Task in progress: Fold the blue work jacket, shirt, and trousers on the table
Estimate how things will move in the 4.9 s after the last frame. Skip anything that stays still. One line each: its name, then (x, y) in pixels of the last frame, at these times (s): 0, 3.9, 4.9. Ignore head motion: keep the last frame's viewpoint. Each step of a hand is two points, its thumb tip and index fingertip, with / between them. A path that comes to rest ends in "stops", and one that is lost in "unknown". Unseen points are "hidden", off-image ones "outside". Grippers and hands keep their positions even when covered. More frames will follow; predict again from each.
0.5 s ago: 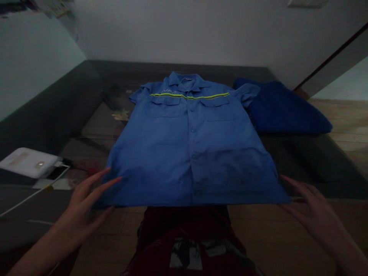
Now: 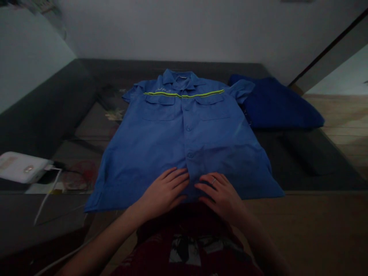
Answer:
left hand: (185, 194)/(190, 183) (102, 139)/(111, 127) (170, 105)/(169, 95)
right hand: (199, 195)/(194, 187) (299, 161)/(291, 151) (167, 90)/(166, 86)

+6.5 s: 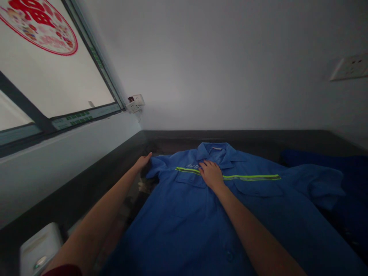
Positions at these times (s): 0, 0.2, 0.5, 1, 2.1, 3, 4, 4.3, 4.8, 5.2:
blue short-sleeved work shirt with yellow stripe: (221, 212) (221, 212) (220, 212) (219, 211) (221, 219) hidden (226, 223) (227, 223) (228, 227) (227, 223)
left hand: (154, 154)/(151, 161) (160, 152)/(157, 160) (163, 154)/(159, 156) (150, 160)/(151, 156) (180, 160)/(180, 154) (240, 174)/(242, 167) (245, 179)/(245, 171) stops
right hand: (200, 168)/(199, 164) (200, 168)/(199, 165) (200, 168)/(199, 165) (200, 168)/(199, 165) (211, 160)/(208, 153) unknown

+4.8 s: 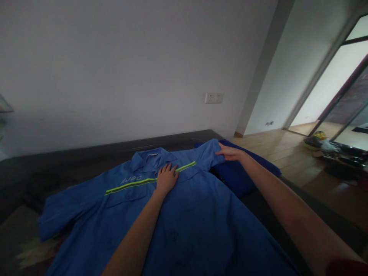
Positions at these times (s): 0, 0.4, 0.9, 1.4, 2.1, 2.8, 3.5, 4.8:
blue short-sleeved work shirt with yellow stripe: (170, 215) (170, 214) (170, 214) (166, 209) (166, 209) (161, 197) (160, 197) (162, 201)
left hand: (178, 172)/(177, 166) (178, 172)/(177, 166) (178, 172)/(177, 165) (178, 172)/(178, 165) (135, 155)/(131, 157) (143, 151)/(140, 151) (144, 146)/(142, 153) (139, 156)/(136, 160)
right hand: (215, 154)/(211, 144) (218, 154)/(221, 148) (217, 152)/(217, 143) (202, 162)/(202, 155) (176, 152)/(174, 151) (165, 145)/(166, 148) (159, 149)/(163, 145) (171, 149)/(172, 151)

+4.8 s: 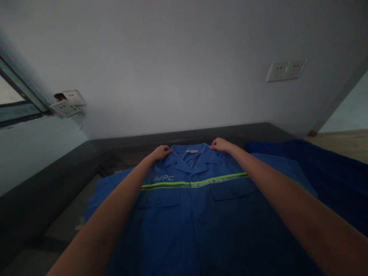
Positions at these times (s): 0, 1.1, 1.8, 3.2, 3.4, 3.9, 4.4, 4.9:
left hand: (173, 151)/(170, 155) (185, 156)/(186, 150) (183, 155)/(185, 150) (151, 162)/(149, 162) (151, 160)/(149, 162) (148, 160)/(146, 162) (164, 159)/(167, 156) (165, 152)/(165, 154)
right hand: (209, 147)/(211, 149) (207, 151)/(203, 148) (206, 144)/(202, 143) (228, 151)/(232, 153) (229, 151)/(233, 153) (231, 151)/(238, 152) (214, 152)/(213, 150) (214, 149)/(215, 149)

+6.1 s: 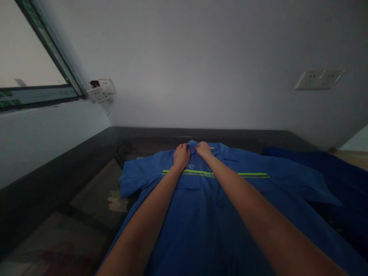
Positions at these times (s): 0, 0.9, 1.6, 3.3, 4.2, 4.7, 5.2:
blue short-sleeved work shirt with yellow stripe: (219, 209) (217, 205) (217, 205) (220, 229) (226, 239) (232, 244) (229, 238)
left hand: (188, 150)/(189, 146) (198, 156)/(196, 148) (199, 156)/(196, 148) (136, 168)/(131, 168) (141, 154)/(139, 152) (180, 161)/(178, 156) (142, 199)/(146, 181)
right hand: (195, 148)/(197, 147) (223, 154)/(225, 148) (218, 153)/(221, 147) (211, 177)/(210, 165) stops

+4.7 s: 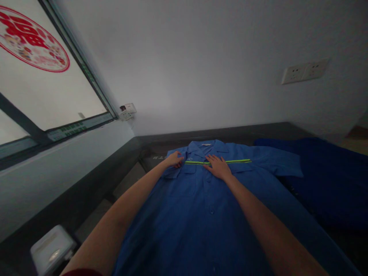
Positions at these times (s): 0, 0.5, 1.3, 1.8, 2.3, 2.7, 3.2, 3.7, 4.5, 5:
blue short-sleeved work shirt with yellow stripe: (211, 202) (210, 200) (200, 191) (201, 190) (202, 189) (198, 189) (201, 191) (199, 192) (199, 194) (197, 191)
left hand: (180, 155)/(179, 152) (157, 180)/(159, 169) (155, 178)/(155, 177) (154, 178)/(153, 179) (153, 178)/(157, 176) (159, 177)/(164, 170) (164, 182)/(168, 172) (163, 181)/(168, 173) (163, 180)/(164, 170) (165, 182)/(171, 174)
right hand: (204, 165)/(206, 156) (204, 165)/(204, 155) (168, 153)/(172, 154) (166, 152)/(170, 152) (167, 151)/(167, 150) (164, 149)/(163, 148) (161, 160)/(164, 154) (178, 152)/(179, 149) (182, 155)/(180, 153) (166, 152)/(168, 149)

